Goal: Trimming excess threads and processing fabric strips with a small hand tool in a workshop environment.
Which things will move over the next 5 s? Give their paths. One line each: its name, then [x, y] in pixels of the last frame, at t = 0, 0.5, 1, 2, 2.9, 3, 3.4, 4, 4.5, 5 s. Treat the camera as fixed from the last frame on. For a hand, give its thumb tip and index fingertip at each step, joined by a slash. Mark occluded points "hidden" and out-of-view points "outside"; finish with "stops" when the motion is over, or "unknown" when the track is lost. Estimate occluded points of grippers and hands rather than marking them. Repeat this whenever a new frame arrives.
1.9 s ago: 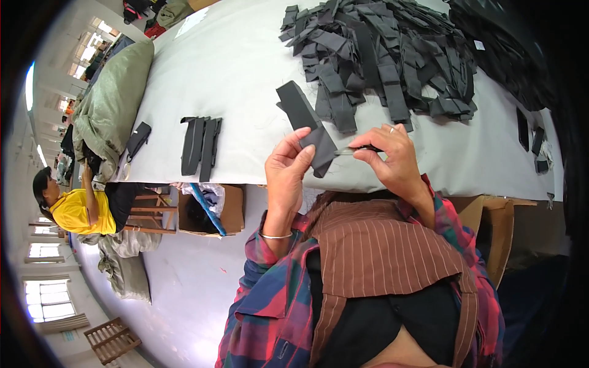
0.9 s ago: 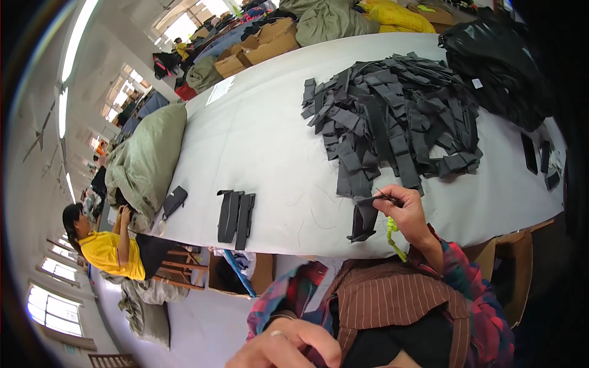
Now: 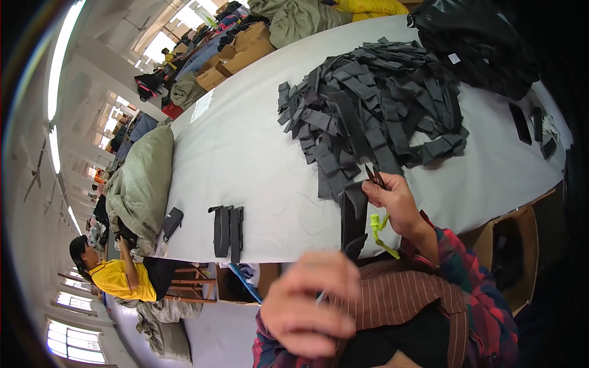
dark gray fabric strip: [353, 219] [348, 235] stops
thread snips with neon yellow strap: [376, 179] [358, 190] [356, 200] [363, 198] [364, 197] [364, 197] [364, 199] [365, 199] [364, 200] [357, 202]
left hand: [325, 341]/[344, 314] [325, 198]/[343, 192] [330, 209]/[340, 206] [332, 209]/[338, 200] [330, 212]/[339, 201] [330, 213]/[339, 201] [330, 216]/[338, 202] [339, 220]/[337, 202] [340, 219]/[338, 202] [331, 212]/[340, 204]
right hand: [363, 185]/[368, 197] [347, 197]/[348, 206] [356, 203]/[352, 194] [361, 203]/[361, 196] [364, 202]/[362, 194] [364, 202]/[362, 194] [365, 203]/[363, 195] [367, 202]/[363, 194] [364, 205]/[362, 197] [349, 209]/[349, 196]

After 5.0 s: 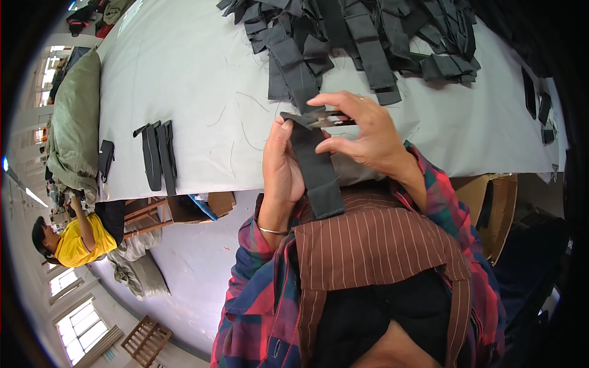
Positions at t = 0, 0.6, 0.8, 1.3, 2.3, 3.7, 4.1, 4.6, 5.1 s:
dark gray fabric strip: [317, 167] [325, 138] [328, 138] [328, 128] [320, 132] [306, 117] [297, 130] [275, 122] [270, 127]
thread snips with neon yellow strap: [332, 119] [365, 78] [368, 73] [382, 75] [371, 100] [348, 190] [340, 178] [349, 130] [341, 122]
left hand: [288, 127]/[303, 115] [320, 162]/[322, 123] [336, 173]/[329, 130] [304, 146]/[301, 120] outside [282, 98]/[299, 101] [277, 113]/[284, 114] [290, 133]/[282, 105] [298, 138]/[277, 116]
right hand: [318, 128]/[319, 107] [340, 92]/[327, 82] [344, 93]/[330, 89] [365, 88]/[360, 92] [355, 109]/[342, 92] [346, 170]/[349, 168] [343, 163]/[339, 159] [343, 139]/[335, 128] [341, 126]/[338, 114]

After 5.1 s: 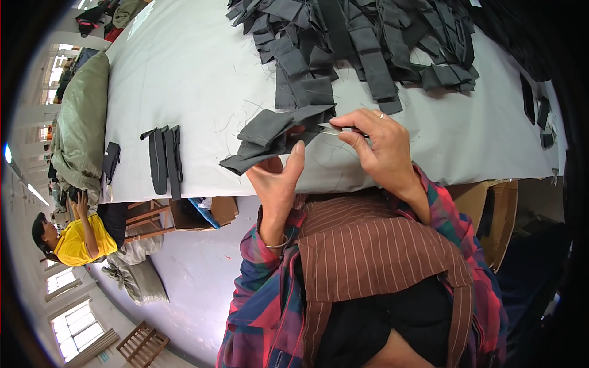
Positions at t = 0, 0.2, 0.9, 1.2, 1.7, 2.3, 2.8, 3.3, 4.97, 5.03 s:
dark gray fabric strip: [276, 134] [279, 136] [284, 139] [286, 140] [288, 126] [315, 151] [319, 161] [319, 175] [320, 184] [320, 184]
thread snips with neon yellow strap: [344, 130] [342, 133] [339, 134] [337, 134] [335, 135] [322, 121] [332, 100] [357, 131] [333, 170] [334, 172]
left hand: [303, 145]/[283, 124] [305, 148]/[284, 127] [311, 152]/[286, 129] [314, 153]/[289, 132] [285, 126]/[277, 121] [312, 135]/[305, 135] [320, 145]/[306, 118] [313, 156]/[322, 155] [321, 189]/[320, 154] [319, 189]/[320, 154]
right hand: [344, 134]/[341, 123] [340, 136]/[342, 129] [329, 139]/[329, 134] [328, 139]/[328, 135] [335, 134]/[332, 129] [322, 126]/[321, 114] [334, 104]/[331, 95] [355, 133]/[349, 123] [333, 172]/[331, 167] [335, 174]/[332, 168]

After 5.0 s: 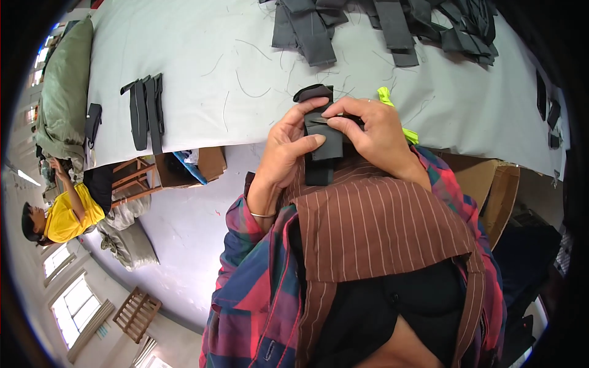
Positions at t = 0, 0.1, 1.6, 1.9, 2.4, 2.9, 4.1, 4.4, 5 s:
dark gray fabric strip: [321, 134] [320, 135] [320, 132] [320, 131] [306, 121] [309, 121] [344, 66] [332, 67] [321, 76]
thread snips with neon yellow strap: [337, 120] [338, 122] [336, 147] [334, 147] [354, 114] [352, 108] [409, 10] [390, 19] [395, 63]
left hand: [322, 140]/[323, 101] [319, 140]/[322, 100] [317, 138]/[325, 99] [318, 138]/[326, 99] [298, 132]/[306, 83] [302, 136]/[309, 87] [338, 106]/[320, 34] [329, 70]/[331, 51] [309, 55]/[322, 56]
right hand: [337, 122]/[334, 116] [339, 124]/[336, 117] [339, 151]/[340, 142] [336, 151]/[335, 142] [351, 118]/[350, 109] [353, 111]/[353, 105] [364, 5]/[369, 14] [351, 26]/[360, 32] [366, 71]/[361, 43]

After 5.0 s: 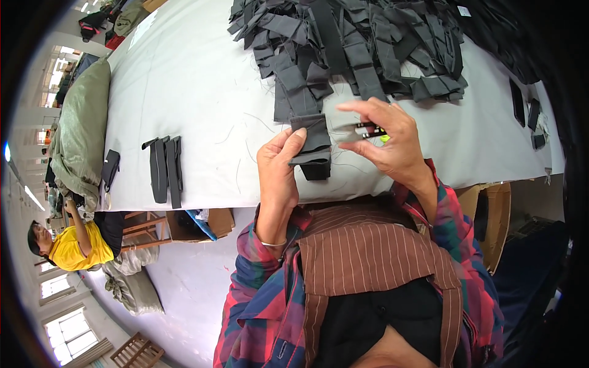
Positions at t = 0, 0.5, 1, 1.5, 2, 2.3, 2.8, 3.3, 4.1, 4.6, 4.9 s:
dark gray fabric strip: [313, 147] [322, 154] [325, 156] [321, 158] [324, 161] [322, 164] [305, 141] [303, 138] [283, 137] [296, 142] [299, 141]
thread snips with neon yellow strap: [367, 130] [346, 123] [348, 124] [344, 130] [334, 132] [339, 131] [356, 141] [353, 146] [363, 116] [342, 153] [343, 150]
left hand: [302, 131]/[313, 131] [305, 133]/[319, 132] [305, 137]/[315, 136] [308, 136]/[316, 135] [316, 139]/[322, 143] [316, 142]/[325, 142] [310, 154]/[308, 142] [315, 154]/[305, 147] [304, 150]/[291, 149] [307, 156]/[290, 156] [308, 157]/[292, 156]
right hand: [346, 140]/[340, 119] [348, 128]/[346, 110] [344, 130]/[345, 111] [348, 135]/[344, 120] [342, 136]/[336, 124] [345, 136]/[340, 123] [351, 148]/[346, 135] [346, 154]/[348, 140] [359, 128]/[360, 123] [334, 159]/[337, 148] [336, 157]/[340, 147]

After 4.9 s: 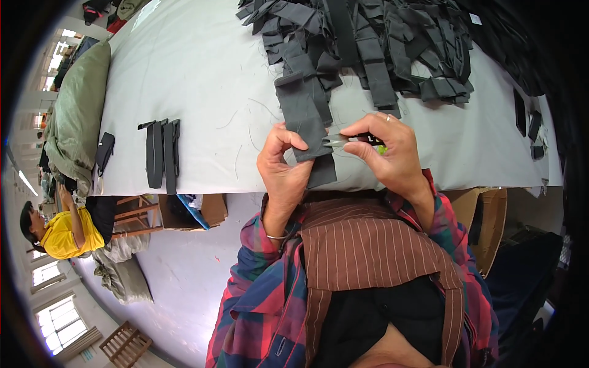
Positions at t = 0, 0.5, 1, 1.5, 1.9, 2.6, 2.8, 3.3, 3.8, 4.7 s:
dark gray fabric strip: [306, 129] [311, 131] [309, 138] [309, 140] [311, 143] [310, 143] [311, 145] [314, 149] [311, 149] [316, 151]
thread snips with neon yellow strap: [352, 140] [338, 152] [342, 162] [343, 137] [337, 178] [343, 166] [353, 148] [342, 131] [446, 148] [337, 146]
left hand: [314, 146]/[299, 143] [319, 153]/[305, 149] [317, 155]/[305, 143] [313, 155]/[292, 118] [309, 149]/[290, 122] [313, 160]/[313, 138] [319, 162]/[313, 145] [318, 172]/[316, 152] [317, 170]/[310, 154] [320, 172]/[318, 152]
right hand: [345, 147]/[350, 137] [335, 161]/[338, 148] [329, 170]/[330, 161] [328, 147]/[332, 145] [341, 171]/[335, 166] [336, 169]/[332, 162] [338, 158]/[332, 147] [325, 145]/[328, 149] [423, 171]/[425, 178] [339, 156]/[319, 149]

